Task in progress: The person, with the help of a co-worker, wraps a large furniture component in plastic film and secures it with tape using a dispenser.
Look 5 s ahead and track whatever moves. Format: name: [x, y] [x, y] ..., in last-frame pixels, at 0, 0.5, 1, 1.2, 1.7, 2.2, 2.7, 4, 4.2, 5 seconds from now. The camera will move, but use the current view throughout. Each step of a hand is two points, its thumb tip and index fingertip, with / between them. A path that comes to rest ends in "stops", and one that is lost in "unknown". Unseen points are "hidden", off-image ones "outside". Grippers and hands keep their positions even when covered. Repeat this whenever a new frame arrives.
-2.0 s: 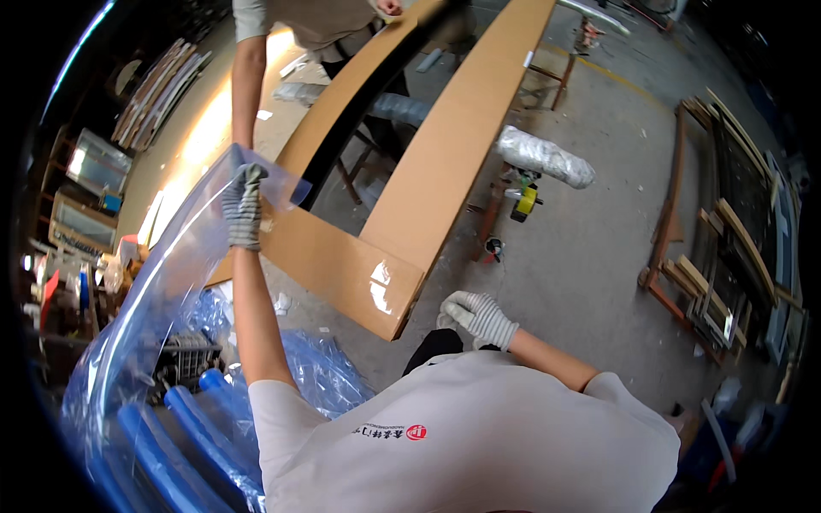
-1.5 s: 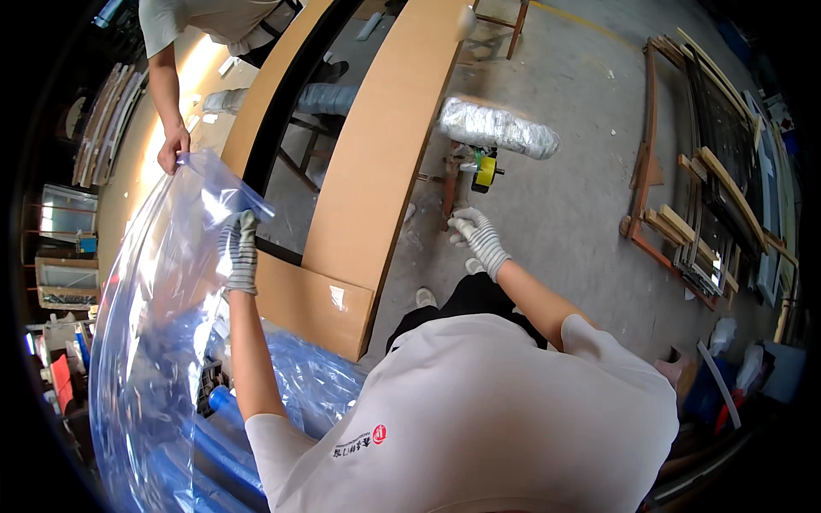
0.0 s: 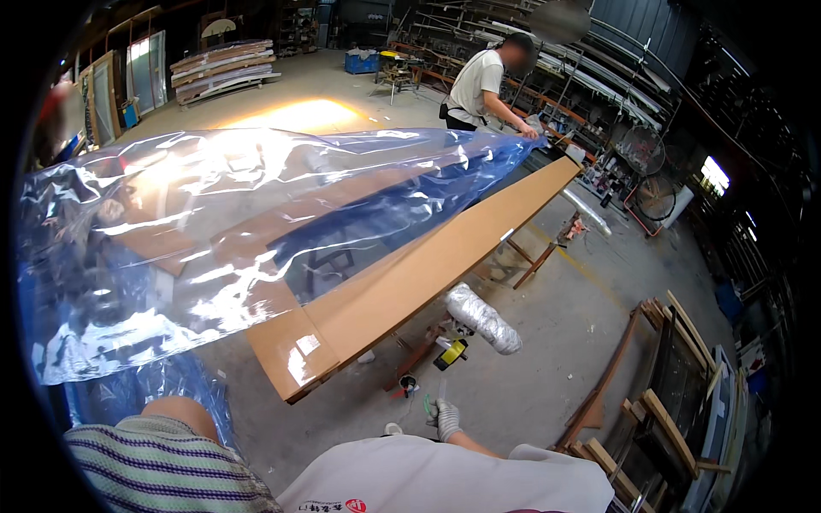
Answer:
translucent blue plastic film sleeve: [269, 212] [240, 244] [315, 225] [339, 222] [359, 228] [333, 259] [329, 262] [332, 246] [327, 235] [293, 246]
knife with green loop: [441, 394] [416, 406] [413, 397] [417, 398] [407, 414] [410, 408] [265, 337] [188, 248] [186, 244] [163, 252]
right hand: [438, 399]/[430, 404] [420, 402]/[414, 407] [415, 400]/[409, 407] [420, 401]/[414, 407] [414, 417]/[407, 423] [415, 416]/[405, 422] [281, 352]/[282, 352] [196, 256]/[198, 248] [195, 254]/[196, 245] [176, 267]/[174, 253]

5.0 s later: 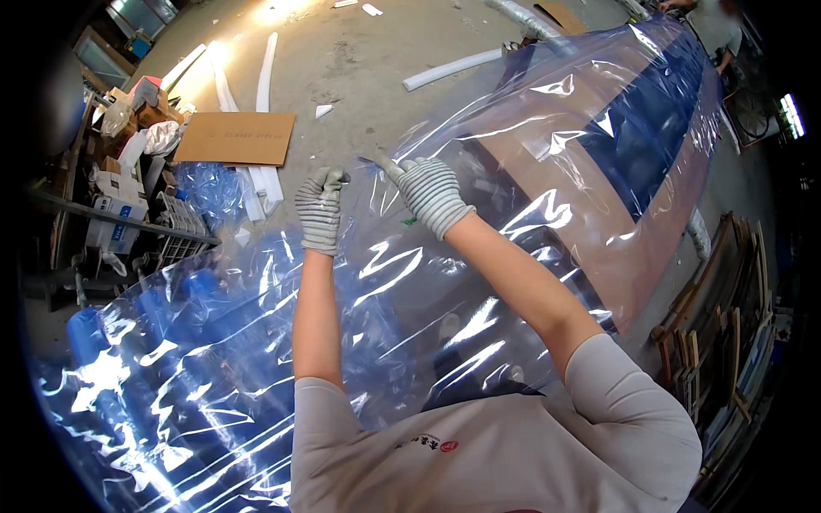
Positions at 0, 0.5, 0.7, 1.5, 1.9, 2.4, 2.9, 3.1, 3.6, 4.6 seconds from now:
translucent blue plastic film sleeve: [609, 147] [624, 147] [612, 147] [619, 132] [632, 132] [621, 120] [613, 123] [607, 116] [607, 134] [375, 201]
knife with green loop: [380, 164] [486, 259] [536, 263] [652, 272] [657, 234] hidden hidden hidden hidden hidden
left hand: [347, 172]/[352, 180] [228, 190]/[237, 191] [182, 250]/[175, 250] [620, 276]/[629, 235] [631, 267]/[638, 235] [621, 234]/[612, 197] [633, 233]/[616, 218] [627, 226]/[617, 210] [620, 285]/[608, 242] outside
right hand: [408, 182]/[393, 158] [505, 269]/[497, 254] [601, 393]/[601, 385] [652, 277]/[649, 275] [659, 232]/[656, 228] [637, 285]/[636, 284] [624, 328]/[624, 326] [618, 340]/[618, 339] [643, 300]/[639, 295] [628, 301]/[619, 298]

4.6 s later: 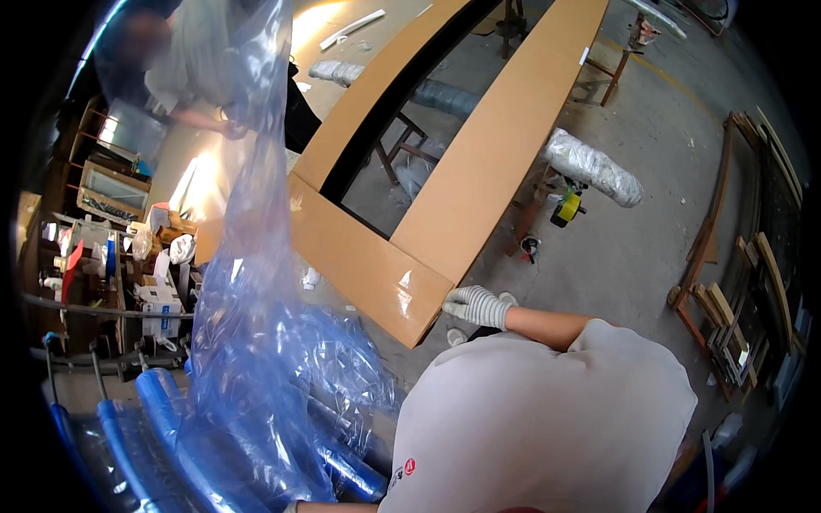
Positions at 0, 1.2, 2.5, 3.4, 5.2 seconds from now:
translucent blue plastic film sleeve: [257, 282] [222, 415] [285, 383] [298, 354] [333, 318]
left hand: [254, 487]/[254, 485] [262, 406]/[250, 405] [365, 377]/[360, 372] [396, 357]/[401, 360] [490, 282]/[486, 292]
right hand: [446, 309]/[446, 305] [443, 273]/[453, 285] [269, 293]/[266, 282] [411, 377]/[423, 362] [492, 258]/[490, 251]

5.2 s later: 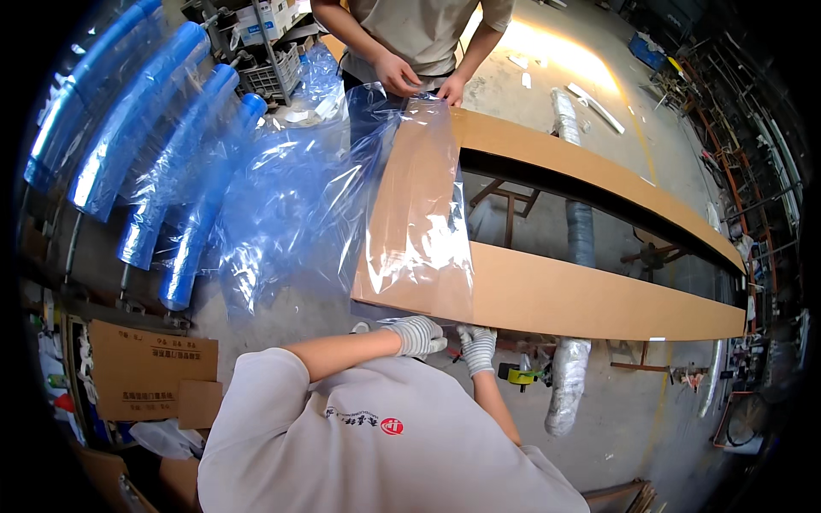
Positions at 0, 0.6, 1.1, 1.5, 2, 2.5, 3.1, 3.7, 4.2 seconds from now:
translucent blue plastic film sleeve: [346, 205] [349, 204] [376, 211] [371, 209] [376, 205] [388, 213] [418, 229] [423, 221] [414, 220]
left hand: [445, 344]/[431, 342] [351, 296]/[359, 304] [287, 267]/[296, 273] [261, 269]/[261, 273] [266, 266]/[276, 265] [293, 299]/[300, 305] [277, 301]/[291, 299] [292, 299]/[296, 300] [294, 292]/[306, 293]
right hand: [456, 332]/[461, 326] [469, 333]/[476, 333] [593, 357]/[585, 364] [476, 327]/[464, 323] [487, 323]/[476, 328] [511, 327]/[499, 330] [482, 334]/[472, 334] [509, 341]/[487, 329] [572, 322]/[549, 310]

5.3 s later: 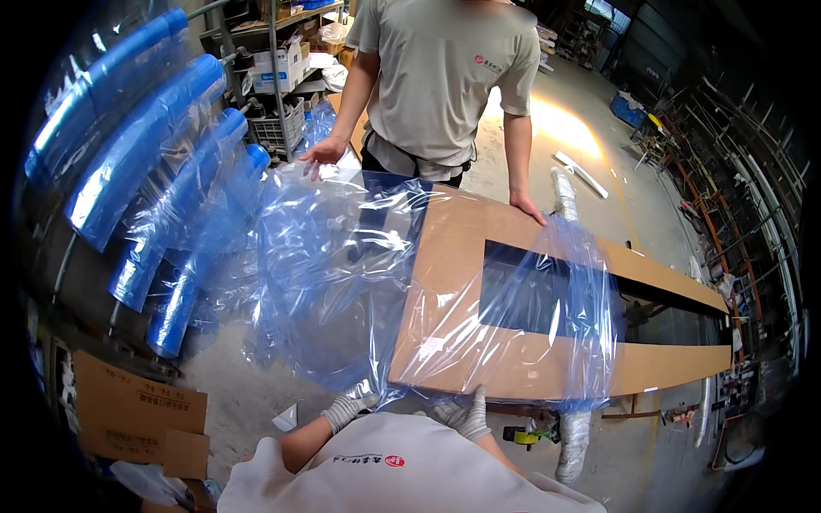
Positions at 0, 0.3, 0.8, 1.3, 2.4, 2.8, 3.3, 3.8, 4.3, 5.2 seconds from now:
translucent blue plastic film sleeve: [430, 289] [430, 293] [433, 301] [434, 293] [456, 298] [488, 303] [512, 314] [502, 311] [508, 310] [596, 330]
long cardboard-wrapped glass panel: [616, 310] [616, 310] [616, 310] [616, 310] [616, 310] [616, 310] [616, 310] [616, 310] [616, 310] [658, 327]
left hand: [374, 397]/[373, 395] [338, 366]/[341, 370] [339, 398]/[346, 398] [378, 392]/[380, 397] [347, 358]/[356, 366] [375, 384]/[373, 388] [369, 395]/[368, 392] [340, 350]/[341, 344] [378, 368]/[376, 364] [416, 332]/[406, 336]
right hand: [488, 387]/[461, 388] [573, 382]/[556, 371] [504, 386]/[481, 378] [530, 389]/[507, 381] [568, 386]/[551, 382] [496, 384]/[479, 379] [495, 387]/[483, 388] [560, 384]/[546, 386] [528, 386]/[511, 384] [557, 404]/[547, 385]

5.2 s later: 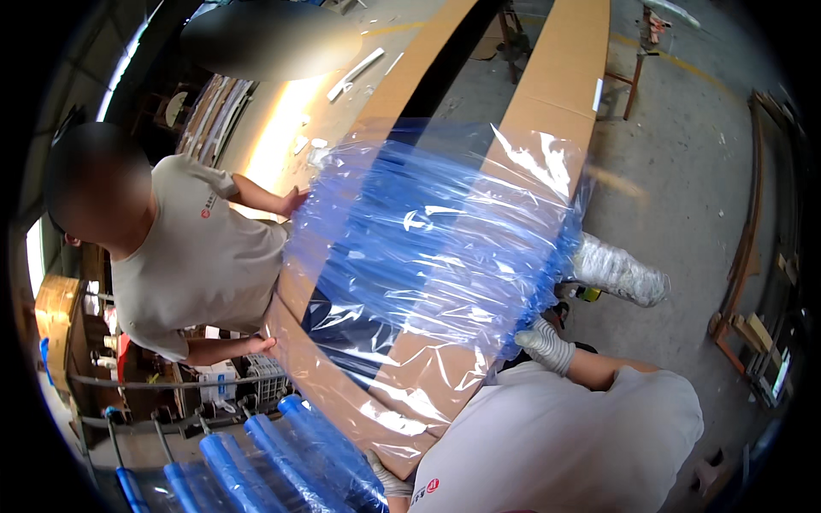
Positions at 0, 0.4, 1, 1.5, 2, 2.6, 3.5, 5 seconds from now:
translucent blue plastic film sleeve: [430, 263] [453, 203] [424, 224] [434, 234] [464, 277] [464, 277] [497, 87] outside
long cardboard-wrapped glass panel: [449, 154] [456, 113] [404, 155] [438, 157] [439, 88] stops
left hand: [368, 452]/[388, 436] [355, 457]/[373, 440] [371, 456]/[385, 439] [412, 423]/[425, 416] [269, 409]/[243, 422] [645, 232]/[628, 203] [603, 23]/[601, 24] outside
right hand: [523, 331]/[510, 302] [592, 121]/[579, 127] [584, 134]/[569, 139] [528, 276]/[541, 227] [569, 407]/[585, 378] [708, 335]/[717, 320] [758, 207]/[759, 214] outside

